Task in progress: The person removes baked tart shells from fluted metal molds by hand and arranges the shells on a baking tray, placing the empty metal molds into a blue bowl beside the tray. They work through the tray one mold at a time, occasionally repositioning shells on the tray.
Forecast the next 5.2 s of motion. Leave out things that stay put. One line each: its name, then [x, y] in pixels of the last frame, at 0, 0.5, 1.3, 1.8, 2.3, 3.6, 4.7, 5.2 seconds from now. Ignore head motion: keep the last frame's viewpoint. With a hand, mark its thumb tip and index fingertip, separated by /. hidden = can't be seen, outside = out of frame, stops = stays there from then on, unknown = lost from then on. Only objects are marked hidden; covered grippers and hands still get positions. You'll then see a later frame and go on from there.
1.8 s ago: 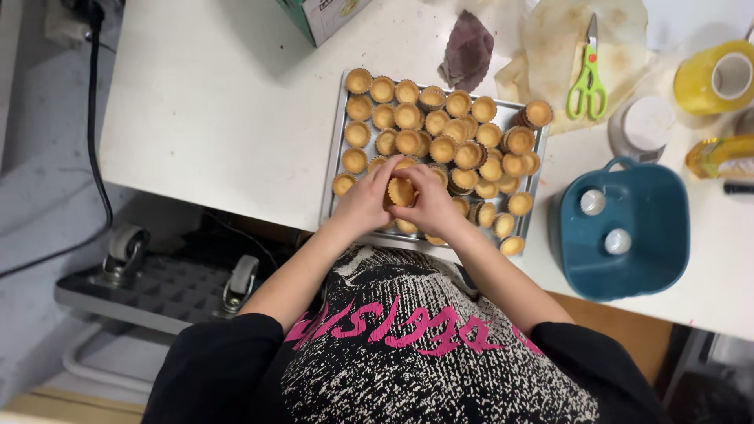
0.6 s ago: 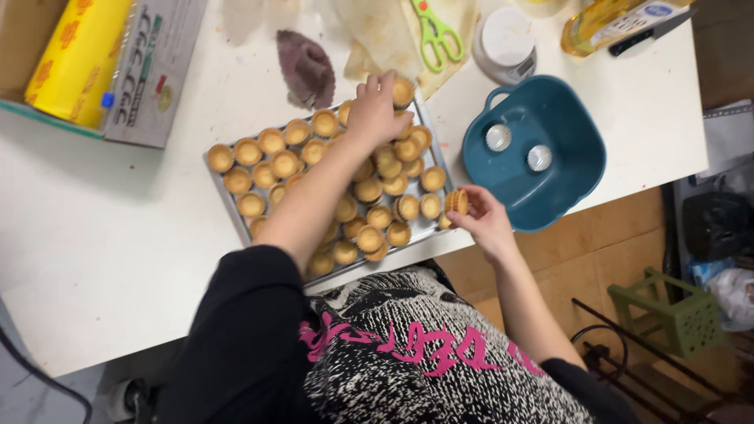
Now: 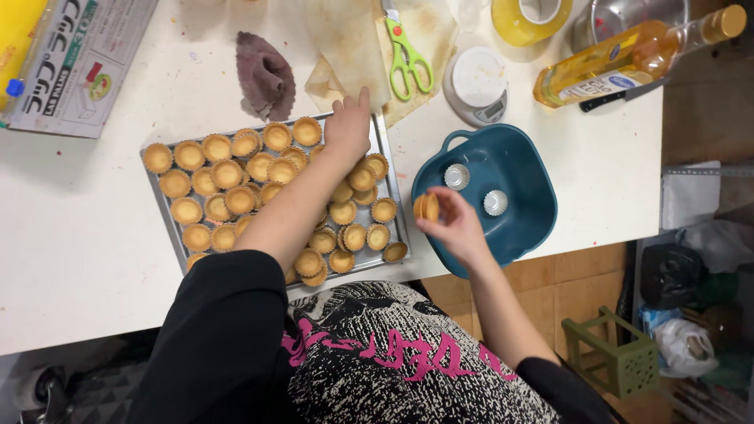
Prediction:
stack of tart shells in molds: [304, 136] [230, 162] [123, 227] [99, 238] stops
nested baked tart shells: [426, 207] [367, 125] [359, 129] stops
fluted metal mold: hidden hidden hidden [368, 144] [390, 202] [273, 232] [380, 247] [352, 256]
baked tart shell: hidden hidden hidden [354, 148] hidden hidden [378, 242] [408, 234]
fluted metal mold: hidden hidden hidden hidden hidden [203, 262] [308, 237] [284, 251]
baked tart shell: hidden hidden hidden hidden hidden [200, 260] [308, 230] [289, 247]
left hand: [356, 139]/[362, 88] [259, 170]/[214, 130] [155, 230]/[109, 191] [301, 227]/[289, 183] [333, 228]/[344, 185] [182, 249]/[203, 229] [291, 219]/[315, 227] [269, 224]/[284, 233]
right hand: [418, 222]/[426, 192] [374, 139]/[373, 107] [351, 167]/[354, 129] [351, 157]/[356, 126] [387, 203]/[384, 187] [259, 233]/[252, 224] [392, 227]/[377, 240] [352, 252]/[353, 242]

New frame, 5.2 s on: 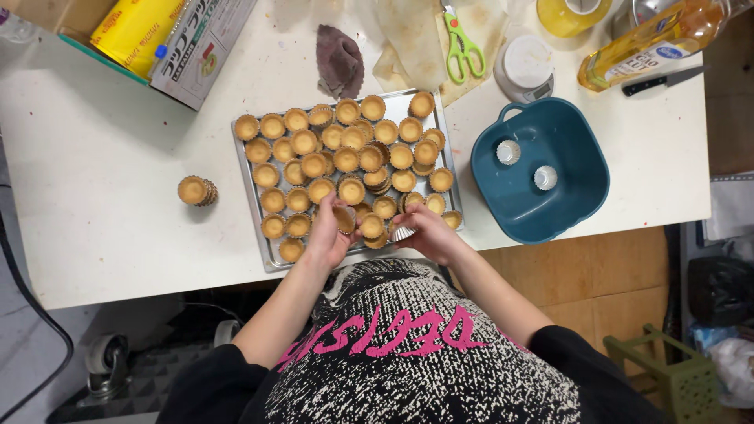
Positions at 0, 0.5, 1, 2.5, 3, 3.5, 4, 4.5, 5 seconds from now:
fluted metal mold: [403, 231] [428, 216] hidden hidden [497, 187] stops
baked tart shell: [461, 205] [495, 195] [533, 183] [420, 102] stops
fluted metal mold: [343, 220] [326, 216] [328, 202] [319, 214] [317, 200] [316, 207] [358, 194] [317, 197] [330, 212]
baked tart shell: [348, 217] [338, 208] [328, 198] [313, 207] [313, 192] [313, 201] [365, 198] [416, 196] [437, 113]
left hand: [331, 193]/[343, 204] [317, 187]/[331, 202] [332, 202]/[342, 206] [299, 201]/[319, 200] [297, 185]/[319, 185] [298, 191]/[318, 191] [366, 205]/[354, 181] [298, 184]/[320, 179] [329, 206]/[332, 199]
right hand: [407, 221]/[408, 212] [442, 197]/[419, 197] [514, 165]/[522, 175] [424, 124]/[432, 92] [412, 151]/[431, 124] [414, 162]/[428, 145] [388, 176]/[359, 183] [427, 181]/[415, 174] [418, 116]/[442, 91]

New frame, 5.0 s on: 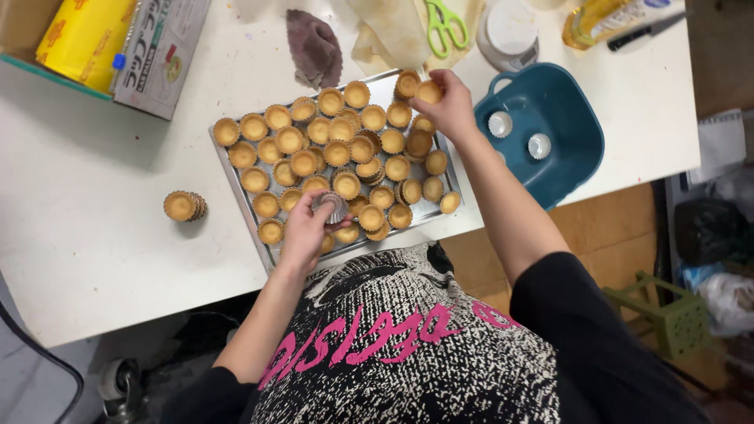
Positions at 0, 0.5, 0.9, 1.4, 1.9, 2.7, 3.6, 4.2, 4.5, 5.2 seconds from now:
fluted metal mold: [330, 208] [325, 208] [428, 196] [524, 135] stops
baked tart shell: [429, 93] [410, 82] stops
fluted metal mold: hidden hidden hidden hidden hidden [184, 198] [349, 211] [354, 212] [373, 203] [380, 221]
baked tart shell: hidden hidden hidden hidden hidden [179, 197] hidden hidden [382, 199] [391, 208]
fluted metal mold: hidden hidden hidden hidden hidden hidden [423, 210] [440, 196] [438, 187] [439, 198]
left hand: [328, 203]/[330, 195] [317, 208]/[319, 192] [406, 201]/[413, 183] [324, 201]/[316, 190] [224, 211]/[183, 181] [207, 204]/[176, 179] [335, 190]/[358, 194] [342, 193]/[361, 200] [366, 184]/[380, 184] [380, 202]/[388, 187]
right hand: [408, 98]/[430, 69] [397, 96]/[416, 62] [429, 190]/[423, 185] [442, 160]/[446, 144] [339, 194]/[338, 173] [361, 204]/[360, 189] [423, 190]/[410, 197] [437, 170]/[431, 188] [436, 161]/[424, 177] [438, 171]/[427, 185]

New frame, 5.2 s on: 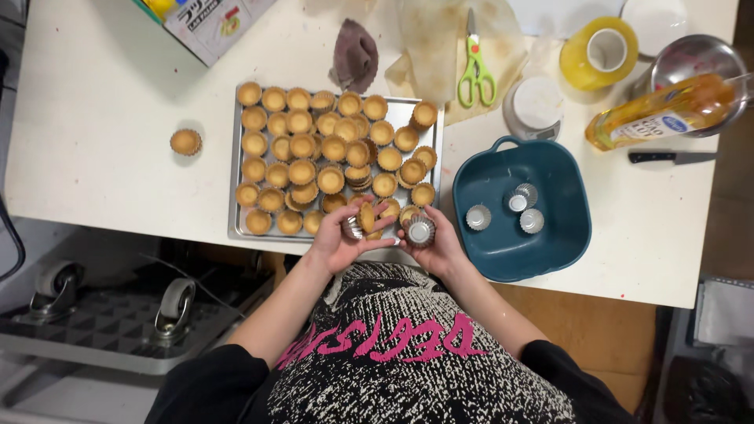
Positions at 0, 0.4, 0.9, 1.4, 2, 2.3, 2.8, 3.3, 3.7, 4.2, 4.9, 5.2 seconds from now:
fluted metal mold: [352, 227] [370, 225] [508, 204] [509, 218] [500, 232] [495, 239] hidden hidden hidden hidden hidden hidden
baked tart shell: [366, 218] [391, 211] [462, 205] [527, 199] [414, 174] [371, 150] [395, 105] [403, 114] stops
fluted metal mold: [419, 231] [452, 224] [533, 220] hidden hidden hidden hidden hidden hidden hidden hidden hidden
baked tart shell: hidden hidden [567, 234] [542, 231] [499, 208] [447, 132] [424, 118] stops
fluted metal mold: hidden hidden hidden hidden hidden hidden [405, 149] [405, 149] [409, 150] [408, 151] [379, 177] [408, 201]
baked tart shell: hidden hidden hidden hidden [405, 140] [405, 140] [405, 140] [405, 140] [409, 143] [409, 146] [402, 188] [399, 211]
fluted metal mold: hidden hidden hidden hidden hidden hidden hidden [422, 163] [423, 167] [437, 181] [459, 204] [463, 242]
left hand: [357, 207]/[372, 198] [380, 208]/[395, 189] [510, 178]/[533, 181] [518, 195]/[530, 183] [425, 189]/[423, 166] [380, 162]/[376, 141] [397, 123]/[401, 114] [398, 131]/[403, 128] [403, 155]/[402, 143] [403, 166]/[400, 142] [374, 183]/[382, 162] [397, 196]/[412, 188]
right hand: [428, 205]/[413, 215] [464, 201]/[454, 206] [544, 218]/[550, 221] [518, 231]/[523, 229] [487, 221]/[497, 196] [439, 148]/[441, 119] [419, 140]/[422, 110] [428, 159]/[440, 131] [431, 170]/[430, 152] [429, 164]/[430, 164] [463, 193]/[450, 183] [484, 220]/[459, 220]

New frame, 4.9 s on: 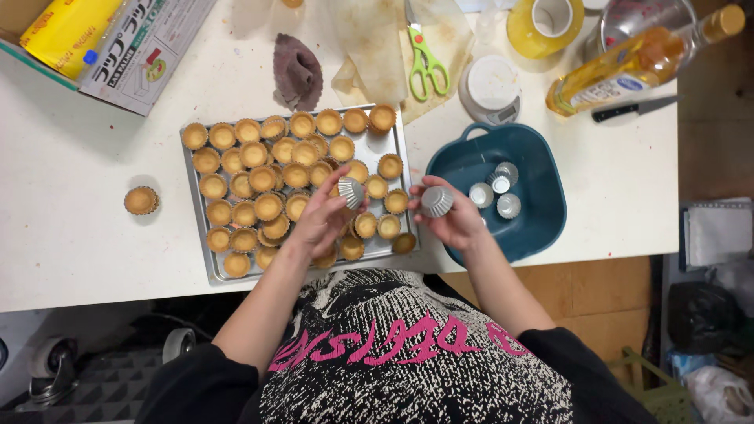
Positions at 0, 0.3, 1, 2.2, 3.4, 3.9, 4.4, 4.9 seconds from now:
fluted metal mold: [349, 193] [383, 211] [454, 210] hidden hidden hidden hidden hidden
baked tart shell: [375, 200] [376, 227] [448, 198] [361, 121] [354, 120] stops
fluted metal mold: [436, 201] [447, 237] [508, 204] hidden hidden hidden hidden hidden
baked tart shell: hidden hidden [521, 209] [418, 133] [382, 117] stops
fluted metal mold: hidden hidden hidden hidden hidden [301, 144] [297, 155] [304, 171]
baked tart shell: hidden hidden hidden hidden hidden [298, 141] [295, 152] [303, 168]
left hand: [346, 199]/[350, 174] [372, 207]/[386, 194] [456, 207]/[458, 198] [356, 142]/[366, 113] [323, 134]/[331, 114] [306, 156]/[298, 122] [309, 168]/[295, 132] [315, 182]/[303, 147]
right hand: [437, 189]/[423, 181] [464, 210]/[440, 215] [496, 206]/[516, 201] [411, 151]/[413, 120] [351, 167]/[356, 150] [352, 167]/[342, 152] [345, 152]/[342, 150] [346, 151]/[344, 147]

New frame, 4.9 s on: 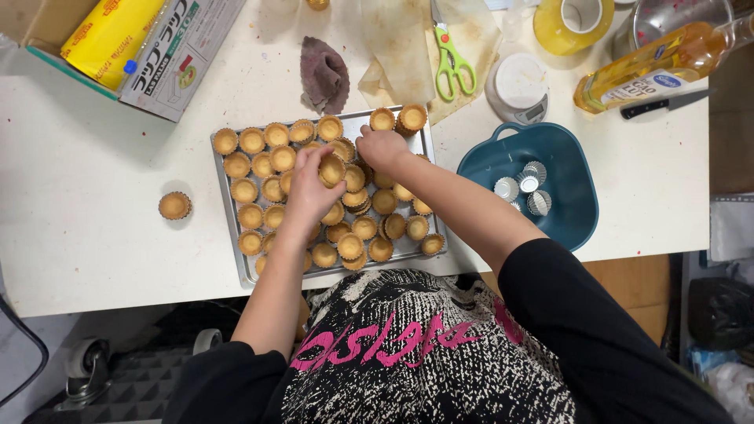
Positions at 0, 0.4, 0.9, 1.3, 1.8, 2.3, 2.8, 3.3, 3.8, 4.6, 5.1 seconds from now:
fluted metal mold: [332, 173] [336, 174] [331, 167] [376, 181] [488, 197] [478, 209] [478, 209] [478, 209] [478, 209] hidden hidden
baked tart shell: [331, 170] [335, 172] [335, 165] [377, 198] [481, 193] [444, 181] [360, 126] [382, 122] stops
fluted metal mold: hidden hidden [377, 159] [467, 213] [539, 202] [536, 203] hidden hidden hidden hidden hidden
baked tart shell: hidden hidden [375, 156] [430, 169] [500, 186] [573, 203] [551, 198] [476, 142] [415, 122] stops
tart shell in fluted metal mold: hidden hidden hidden hidden [384, 177] [384, 177] [384, 177] [384, 177] [384, 177] [389, 171] [428, 182]
tart shell in fluted metal mold: [418, 167] [418, 167] [418, 167] [418, 167] [418, 167] [418, 167] [418, 167] [418, 167] [418, 167] [472, 187] [516, 203]
left hand: [343, 183]/[331, 148] [347, 185]/[335, 150] [347, 177]/[333, 146] [369, 184]/[377, 165] [498, 208]/[491, 191] [449, 195]/[453, 174] [355, 137]/[360, 103] [378, 141]/[381, 101] [385, 151]/[387, 109] [381, 187]/[391, 167] [408, 168]/[429, 160]
right hand: [370, 151]/[367, 147] [370, 151]/[365, 145] [379, 152]/[378, 140] [492, 190]/[460, 194] [538, 201]/[535, 203] [542, 195]/[569, 196] [526, 190]/[549, 190] [464, 159]/[471, 126] [412, 144]/[409, 107] [416, 174]/[409, 164] [536, 208]/[508, 179]

